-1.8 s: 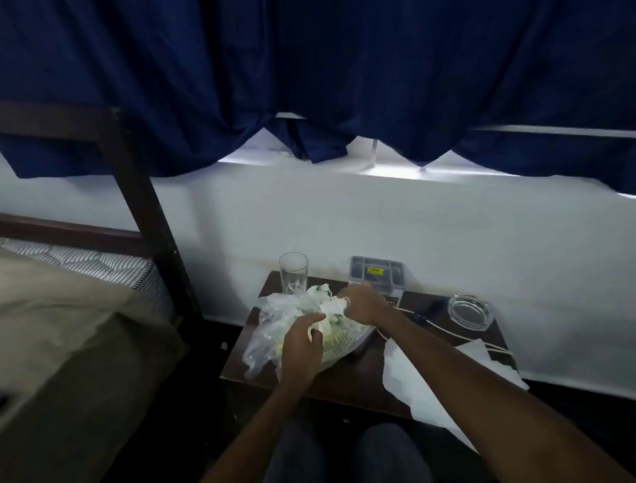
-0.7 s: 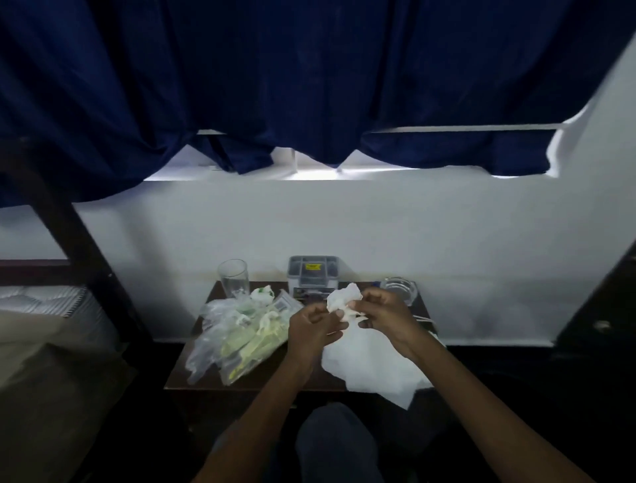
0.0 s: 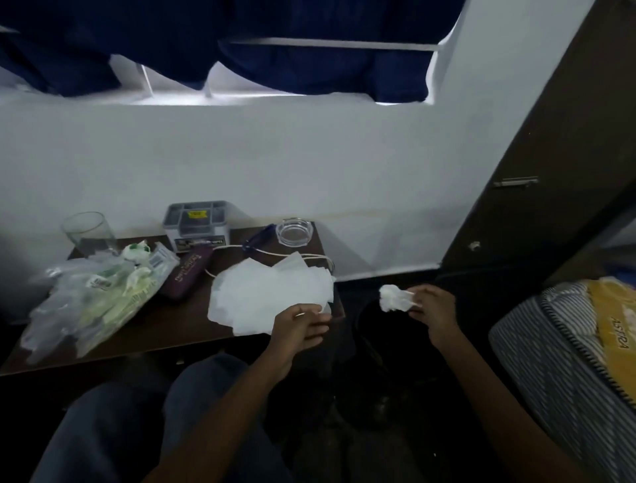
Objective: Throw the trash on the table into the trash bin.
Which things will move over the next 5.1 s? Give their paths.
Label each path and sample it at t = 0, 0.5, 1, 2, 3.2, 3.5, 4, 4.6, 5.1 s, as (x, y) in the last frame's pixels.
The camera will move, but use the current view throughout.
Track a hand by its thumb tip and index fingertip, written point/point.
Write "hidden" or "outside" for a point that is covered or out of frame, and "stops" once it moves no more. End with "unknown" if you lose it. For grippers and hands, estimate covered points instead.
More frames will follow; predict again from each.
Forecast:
crumpled white paper: (395, 298) (394, 367) hidden hidden hidden hidden hidden hidden hidden
small white paper scrap: (137, 279) (137, 279) (137, 279) (117, 291) (69, 286) (98, 294) (222, 311) (303, 332) (348, 309)
crumpled white paper piece: (136, 252) (136, 252) (136, 252) (136, 252) (139, 234) (156, 224) (354, 256) hidden hidden
left hand: (318, 311)/(322, 309) (193, 301)/(203, 296) (66, 325)/(73, 310) (98, 305)/(91, 282) (73, 289)/(72, 290) (90, 294)/(104, 300) (225, 303)/(231, 308) (293, 334)/(295, 336) (288, 330)/(300, 332)
right hand: (414, 299)/(407, 296) (394, 326)/(389, 326) (218, 253)/(207, 257) (119, 277)/(125, 273) (138, 221)/(134, 222) (158, 224)/(152, 216) (360, 263)/(357, 253) (352, 326)/(346, 321) (349, 311)/(349, 309)

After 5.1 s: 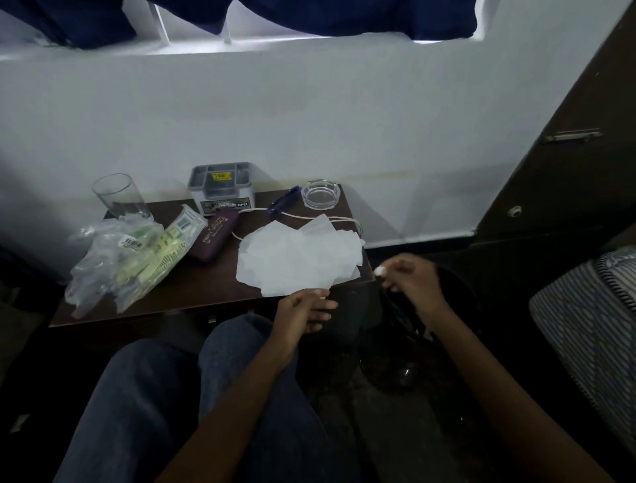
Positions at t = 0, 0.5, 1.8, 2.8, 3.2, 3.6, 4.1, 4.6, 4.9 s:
clear crumpled plastic bag: (100, 259) (100, 259) (109, 216) (437, 266) (417, 315) (415, 303) stops
left hand: (317, 291)/(330, 293) (292, 275)/(306, 274) (67, 240)/(70, 232) (368, 245)/(380, 239) (329, 239)/(340, 240) (265, 235)/(278, 234) (95, 253)/(99, 245) (127, 237)/(136, 217) (126, 230)/(130, 230)
right hand: (380, 273)/(381, 271) (412, 277)/(407, 281) (232, 258)/(220, 259) (467, 255)/(473, 242) (429, 315)/(432, 316) (371, 256)/(367, 252) (207, 238)/(196, 236) (176, 217)/(168, 216) (171, 208)/(161, 209)

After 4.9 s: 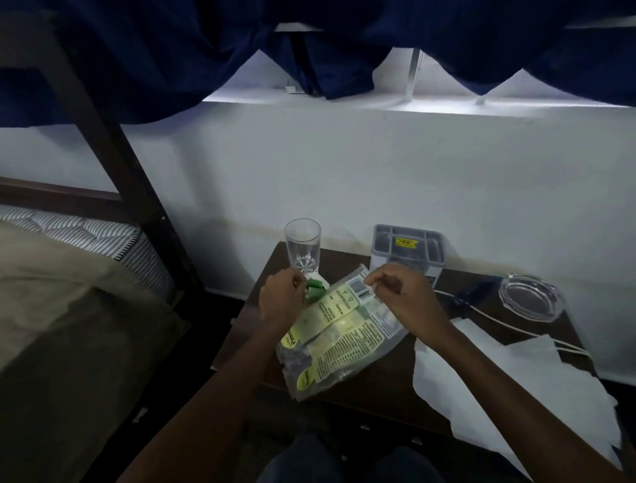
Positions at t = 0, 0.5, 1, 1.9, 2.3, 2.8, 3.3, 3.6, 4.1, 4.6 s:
clear packet with yellow labels: (338, 335) (334, 365) (333, 375) (612, 385) outside outside outside stops
green and white wrapper: (314, 287) (260, 275) (235, 285) (334, 292) (592, 421) outside outside outside outside hidden
left hand: (301, 281)/(303, 281) (244, 273)/(244, 274) (221, 289)/(220, 289) (317, 300)/(318, 299) (548, 419)/(564, 424) outside outside outside outside (590, 459)/(597, 446)
right hand: (374, 284)/(364, 283) (349, 301)/(339, 300) (330, 331)/(305, 304) outside outside outside outside outside outside outside

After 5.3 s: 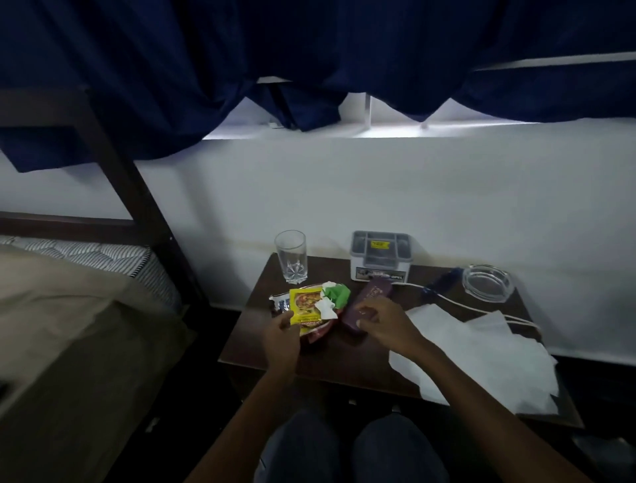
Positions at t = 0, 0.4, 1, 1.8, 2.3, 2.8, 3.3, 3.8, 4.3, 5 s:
green and white wrapper: (333, 299) (331, 300) (298, 283) (265, 310) (384, 330) outside outside outside hidden hidden
small white paper wad: hidden hidden (325, 293) (333, 287) (482, 317) outside hidden hidden hidden hidden
left hand: (296, 328)/(293, 314) (282, 325)/(284, 312) (306, 299)/(298, 267) (260, 309)/(261, 305) (384, 324)/(389, 323) outside outside (566, 475)/(566, 466) (487, 394)/(503, 390) (293, 318)/(287, 321)
right hand: (360, 322)/(356, 310) (345, 295)/(343, 292) (306, 280)/(302, 270) (330, 288)/(331, 285) (480, 320)/(480, 315) outside outside/(571, 452) outside (581, 380)/(574, 378) (356, 309)/(345, 307)

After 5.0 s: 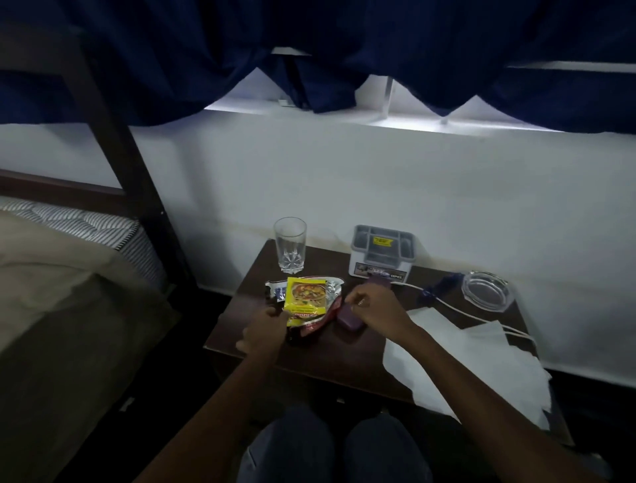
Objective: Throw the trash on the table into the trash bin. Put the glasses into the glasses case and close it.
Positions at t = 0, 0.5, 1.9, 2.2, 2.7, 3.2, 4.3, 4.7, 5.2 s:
yellow spice sachet: (306, 298) (289, 297) (550, 451) (536, 450) (527, 448) (613, 454) (597, 451) stops
red and silver foil wrapper: (325, 307) (320, 301) outside outside outside stops
purple glasses case: (358, 309) (358, 309) (358, 309) (358, 309) (358, 309) (358, 309) (358, 309) (370, 296) (371, 299)
left hand: (287, 309)/(280, 312) (279, 308)/(275, 314) (547, 467)/(546, 462) (540, 475)/(534, 469) (536, 476)/(531, 466) (520, 453)/(530, 456) (344, 323)/(345, 312) (368, 321)/(352, 287) (361, 297)/(369, 292)
right hand: (355, 306)/(344, 303) (339, 302)/(332, 289) outside outside (600, 468)/(579, 453) outside (401, 314)/(399, 309) (396, 289)/(391, 289) (386, 281)/(392, 278)

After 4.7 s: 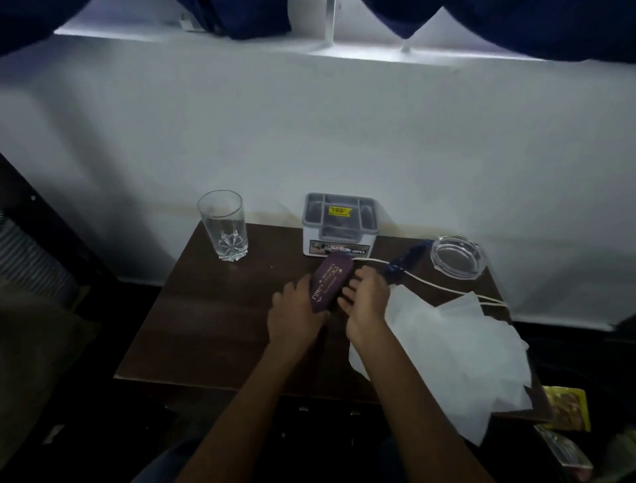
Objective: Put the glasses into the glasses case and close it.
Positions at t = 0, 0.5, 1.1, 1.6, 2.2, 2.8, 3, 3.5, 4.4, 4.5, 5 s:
purple glasses case: (330, 281) (330, 287) (337, 274) (296, 288) (278, 320) stops
blue sunglasses: (406, 261) (406, 261) (406, 261) (406, 261) (406, 261) (412, 252) (414, 248) (319, 221) (287, 309) (286, 319) (285, 328)
left hand: (330, 311)/(307, 271) (318, 287)/(327, 278) (321, 274)/(317, 273) (270, 253)/(267, 279) (258, 281)/(257, 287) (250, 265)/(256, 262) (250, 258)/(259, 253) (286, 239)/(301, 241) (272, 313)/(276, 303) (269, 323)/(274, 310) (268, 329)/(270, 322)
right hand: (359, 270)/(353, 269) (347, 263)/(354, 257) (329, 259)/(356, 249) (328, 281)/(326, 264) (305, 325)/(318, 322) (387, 266)/(394, 261) (402, 261)/(402, 256) (308, 249)/(313, 227) (312, 285)/(305, 277) (308, 291)/(301, 288) (306, 302)/(304, 305)

